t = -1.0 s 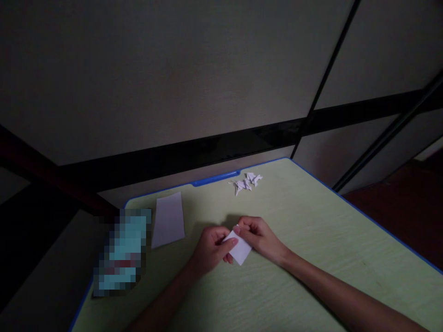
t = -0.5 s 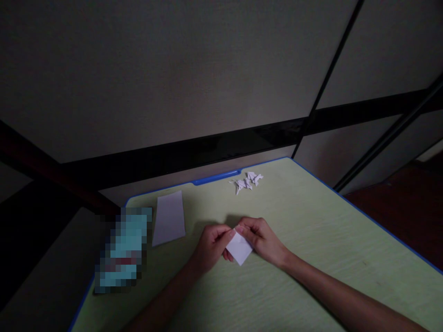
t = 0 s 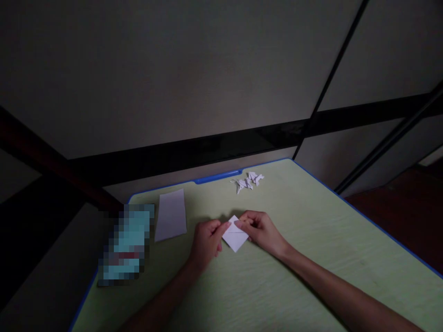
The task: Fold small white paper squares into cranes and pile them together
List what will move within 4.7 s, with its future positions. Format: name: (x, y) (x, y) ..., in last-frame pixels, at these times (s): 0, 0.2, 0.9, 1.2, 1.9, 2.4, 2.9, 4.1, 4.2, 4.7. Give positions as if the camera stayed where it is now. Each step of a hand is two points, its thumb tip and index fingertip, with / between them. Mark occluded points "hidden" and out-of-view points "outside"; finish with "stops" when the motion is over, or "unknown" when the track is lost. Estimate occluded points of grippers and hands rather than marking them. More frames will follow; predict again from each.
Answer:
folded white paper square: (235, 234) (236, 230) (228, 235) (229, 236) (229, 230) (232, 224) (236, 224) (228, 232) (228, 232) (227, 228)
left hand: (229, 224)/(221, 241) (227, 224)/(223, 239) (233, 228)/(227, 239) (229, 222)/(225, 238) (233, 227)/(228, 237) (225, 219)/(226, 236) (238, 234)/(238, 248) (230, 225)/(230, 236) (229, 225)/(229, 237) (228, 222)/(228, 233)
right hand: (235, 223)/(241, 231) (239, 221)/(244, 229) (234, 228)/(234, 232) (232, 230)/(233, 232) (234, 228)/(234, 220) (235, 227)/(244, 240) (233, 231)/(240, 245) (234, 233)/(242, 249) (232, 237)/(242, 248) (236, 231)/(237, 231)

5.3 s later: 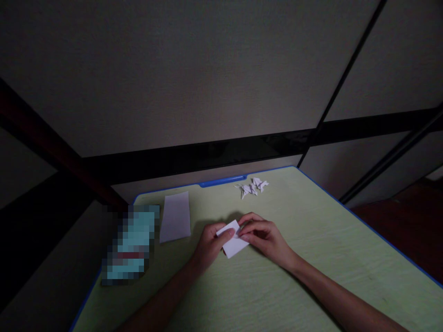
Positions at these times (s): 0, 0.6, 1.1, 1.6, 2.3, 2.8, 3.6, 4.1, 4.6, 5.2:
folded white paper square: (233, 239) (238, 239) (241, 244) (242, 246) (241, 245) (240, 246) (238, 244) (239, 247) (242, 247) (244, 245)
left hand: (235, 231)/(232, 240) (242, 235)/(239, 243) (243, 242)/(242, 248) (242, 243)/(241, 250) (244, 240)/(240, 250) (244, 241)/(237, 252) (244, 238)/(238, 247) (244, 241)/(237, 250) (246, 242)/(238, 250) (240, 233)/(237, 244)
right hand: (243, 237)/(239, 237) (244, 230)/(245, 234) (242, 232)/(246, 234) (241, 232)/(246, 236) (241, 230)/(246, 234) (241, 230)/(249, 233) (240, 231)/(243, 243) (240, 234)/(245, 246) (243, 228)/(246, 245) (239, 236)/(240, 247)

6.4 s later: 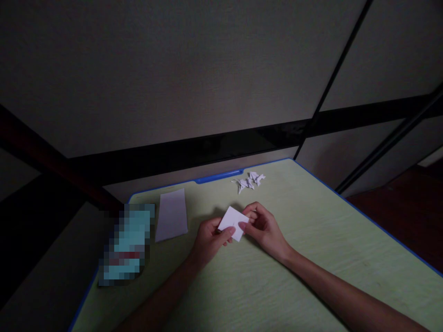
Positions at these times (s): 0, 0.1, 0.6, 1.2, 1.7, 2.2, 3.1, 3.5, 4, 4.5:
right hand: (239, 224)/(245, 217) (239, 225)/(242, 219) (237, 228)/(244, 219) (246, 213)/(251, 213) (243, 217)/(241, 220) (239, 224)/(241, 220) (240, 226)/(238, 230) (238, 233)/(232, 234) stops

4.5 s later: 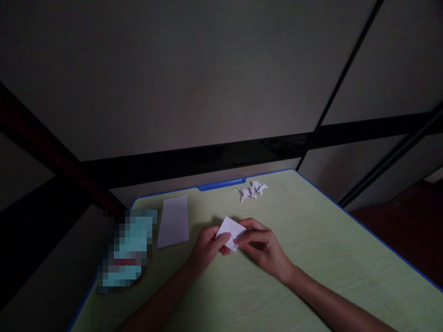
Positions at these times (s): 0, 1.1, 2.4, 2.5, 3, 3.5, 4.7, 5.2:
folded white paper square: (231, 233) (230, 236) (230, 234) (230, 235) (230, 236) (232, 239) (236, 245) (232, 238)
left hand: (231, 234)/(231, 242) (234, 239)/(233, 246) (234, 237)/(233, 244) (234, 237)/(233, 244) (235, 238)/(234, 246) (236, 238)/(236, 249) (241, 242)/(239, 256) (236, 235)/(233, 246)
right hand: (239, 243)/(234, 246) (236, 251)/(235, 254) (233, 243)/(235, 251) (233, 244)/(235, 252) (237, 242)/(241, 259) (238, 242)/(243, 259) (235, 254)/(235, 263) (231, 261)/(240, 268)

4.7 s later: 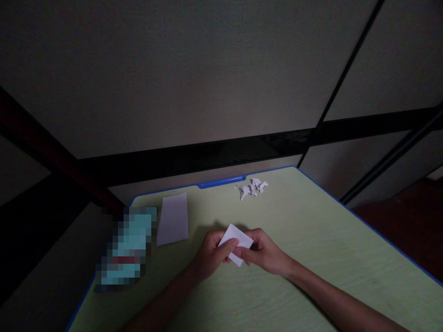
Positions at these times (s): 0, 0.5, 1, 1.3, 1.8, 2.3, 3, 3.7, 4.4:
folded white paper square: (235, 243) (231, 236) (234, 233) (231, 231) (230, 232) (230, 235) (236, 238) stops
left hand: (241, 241)/(238, 254) (235, 233)/(232, 245) (236, 231)/(233, 246) (234, 230)/(230, 245) (231, 228)/(233, 236) (232, 231)/(232, 236) (236, 236)/(236, 243) (240, 238)/(238, 244) (242, 239)/(238, 246)
right hand: (235, 253)/(235, 262) (230, 260)/(239, 267) (233, 254)/(231, 261) (237, 244)/(236, 246) (242, 237)/(239, 227) (239, 238)/(235, 235) (241, 228)/(245, 234) stops

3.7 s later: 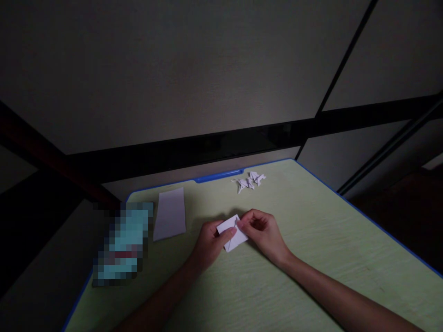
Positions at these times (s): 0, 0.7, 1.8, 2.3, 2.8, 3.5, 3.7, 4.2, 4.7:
folded white paper square: (233, 233) (233, 234) (232, 236) (235, 242) (233, 230) (226, 225) (227, 224) (229, 227) (230, 227)
left hand: (237, 230)/(235, 237) (239, 231)/(235, 238) (237, 232)/(233, 239) (241, 238)/(237, 242) (234, 225)/(234, 235) (229, 221)/(229, 224) (233, 225)/(229, 234) stops
right hand: (237, 223)/(242, 228) (239, 221)/(245, 228) (237, 228)/(242, 239) (238, 225)/(245, 239) (237, 226)/(241, 238) (232, 227)/(242, 227) (235, 227)/(241, 223) (238, 228)/(237, 214) (235, 231)/(241, 225)

